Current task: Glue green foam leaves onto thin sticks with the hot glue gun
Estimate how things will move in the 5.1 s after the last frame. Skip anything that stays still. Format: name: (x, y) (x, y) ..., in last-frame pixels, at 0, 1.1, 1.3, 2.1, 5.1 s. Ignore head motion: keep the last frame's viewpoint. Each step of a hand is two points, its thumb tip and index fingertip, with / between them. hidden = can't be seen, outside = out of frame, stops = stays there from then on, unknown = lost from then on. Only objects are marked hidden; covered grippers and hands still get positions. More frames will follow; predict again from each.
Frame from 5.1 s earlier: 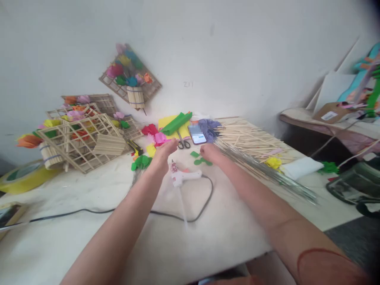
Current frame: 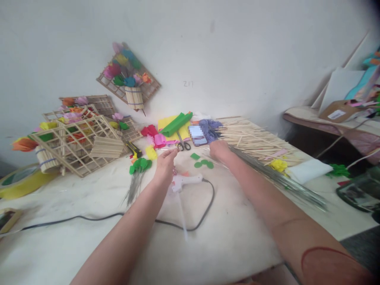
left hand: (178, 149)/(179, 151) (181, 150)/(175, 147) (181, 150)/(176, 147) (182, 151)/(177, 156) (192, 162)/(189, 163)
right hand: (210, 151)/(211, 149) (196, 137)/(200, 130) (195, 137)/(199, 130) (204, 139)/(204, 135) (218, 157)/(217, 153)

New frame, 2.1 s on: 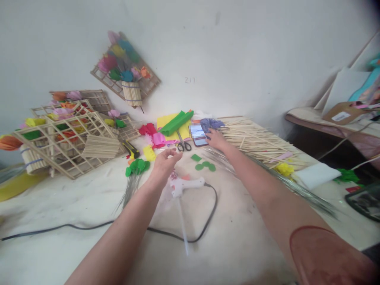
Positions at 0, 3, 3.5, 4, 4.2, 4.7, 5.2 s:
left hand: (183, 153)/(178, 158) (193, 165)/(190, 166) (191, 167)/(189, 167) unknown
right hand: (206, 139)/(205, 135) (220, 159)/(219, 155) (220, 158)/(219, 153) (221, 157)/(220, 153) stops

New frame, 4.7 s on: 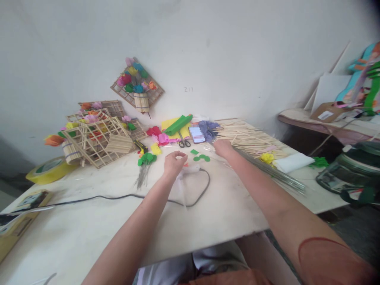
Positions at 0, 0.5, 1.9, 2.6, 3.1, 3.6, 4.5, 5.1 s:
thin wire stem: hidden (214, 145) (179, 157) (185, 157) (191, 161) stops
left hand: (186, 156)/(185, 157) (184, 158)/(183, 157) (177, 149)/(176, 151) (186, 154)/(183, 156) (197, 162)/(194, 163) (199, 165)/(195, 165) (199, 166)/(196, 167) (199, 165)/(195, 169)
right hand: (214, 150)/(214, 145) (216, 150)/(215, 147) (178, 161)/(180, 163) (191, 153)/(189, 155) (193, 155)/(191, 154) (193, 154)/(192, 155) (191, 158)/(192, 156) (191, 158)/(191, 156)

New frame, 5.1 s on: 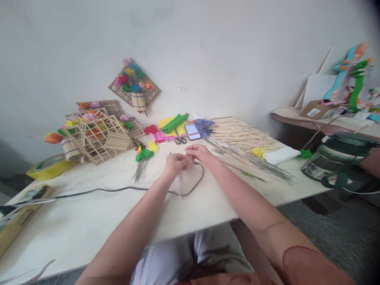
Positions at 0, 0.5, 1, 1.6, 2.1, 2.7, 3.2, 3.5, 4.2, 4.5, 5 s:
left hand: (193, 158)/(189, 161) (193, 160)/(190, 163) (195, 160)/(191, 162) (196, 159)/(191, 163) (195, 160)/(191, 163) (190, 162)/(191, 165) (191, 162)/(192, 165) (192, 162)/(192, 165) (190, 155)/(187, 157) (187, 153)/(184, 155) (191, 156)/(188, 158)
right hand: (185, 151)/(186, 150) (186, 152)/(187, 152) (186, 151)/(189, 152) (187, 151)/(189, 151) (186, 153)/(189, 152) (187, 155)/(188, 154) (187, 154)/(190, 154) (188, 153)/(190, 153) (196, 147)/(195, 150) (195, 153)/(194, 153) (193, 153)/(193, 156)

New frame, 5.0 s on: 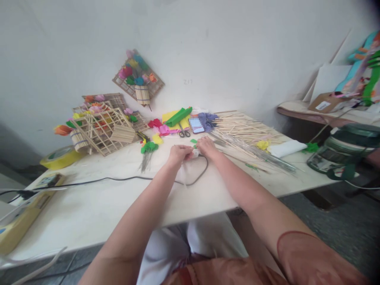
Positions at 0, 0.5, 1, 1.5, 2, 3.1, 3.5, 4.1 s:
green foam leaf: (196, 146) (195, 146) (195, 140) (189, 142) (189, 144) (193, 141) stops
right hand: (196, 146)/(197, 149) (198, 147)/(197, 148) (198, 140)/(196, 141) (191, 145)/(192, 145) (193, 144)/(191, 143) (191, 142)/(194, 143) stops

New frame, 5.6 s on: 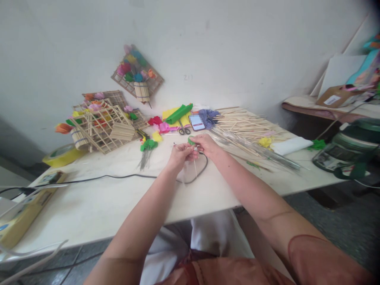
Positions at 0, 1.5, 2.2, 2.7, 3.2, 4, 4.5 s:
white hot glue gun: (187, 161) (187, 161) (184, 143) (187, 132) (186, 135) stops
green foam leaf: (191, 142) (168, 133) (162, 131) (172, 136) (175, 138) stops
thin wire stem: (192, 150) (172, 146) (167, 144) (173, 149) (176, 151) stops
left hand: (196, 147)/(193, 148) (173, 138)/(172, 139) (167, 137)/(166, 137) (175, 142)/(175, 142) (177, 144)/(177, 144) stops
right hand: (188, 138)/(193, 142) (193, 147)/(187, 142) (190, 145)/(190, 140) (193, 138)/(196, 142) (191, 140)/(196, 146) stops

